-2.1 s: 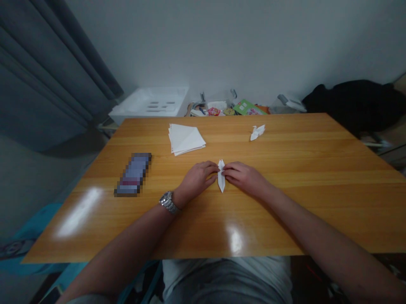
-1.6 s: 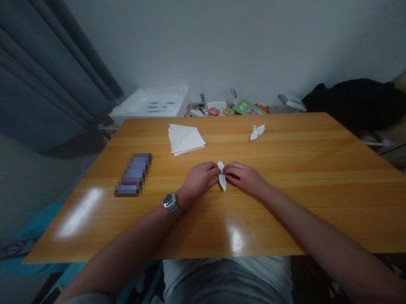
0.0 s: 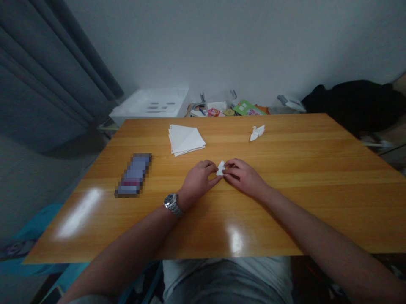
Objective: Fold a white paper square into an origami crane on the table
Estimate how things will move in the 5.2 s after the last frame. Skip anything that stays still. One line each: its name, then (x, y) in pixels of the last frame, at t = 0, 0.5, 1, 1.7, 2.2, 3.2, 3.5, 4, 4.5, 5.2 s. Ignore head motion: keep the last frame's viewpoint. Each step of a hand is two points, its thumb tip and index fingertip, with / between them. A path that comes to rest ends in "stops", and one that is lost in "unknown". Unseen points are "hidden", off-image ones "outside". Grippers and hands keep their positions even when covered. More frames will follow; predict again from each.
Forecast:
partly folded white origami paper: (221, 169) (219, 171) (219, 171) (222, 170) (222, 173) stops
left hand: (221, 176)/(219, 173) (219, 175)/(220, 170) (221, 185)/(222, 175) (218, 178)/(219, 173) stops
right hand: (225, 175)/(222, 175) (224, 180)/(218, 168) (222, 186)/(218, 167) (230, 176)/(224, 168) (227, 177)/(223, 173) (225, 177)/(225, 176) (226, 175)/(226, 177) (229, 172)/(228, 174) (227, 172)/(225, 170) (228, 174)/(223, 174)

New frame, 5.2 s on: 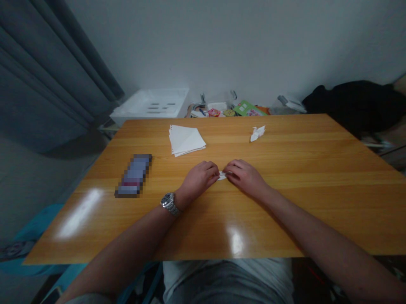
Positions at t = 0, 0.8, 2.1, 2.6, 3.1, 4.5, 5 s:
left hand: (219, 176)/(219, 177) (223, 186)/(226, 177) (221, 175)/(219, 171) (220, 175)/(219, 170) (220, 176)/(219, 175) (222, 185)/(224, 174) (220, 181)/(218, 178)

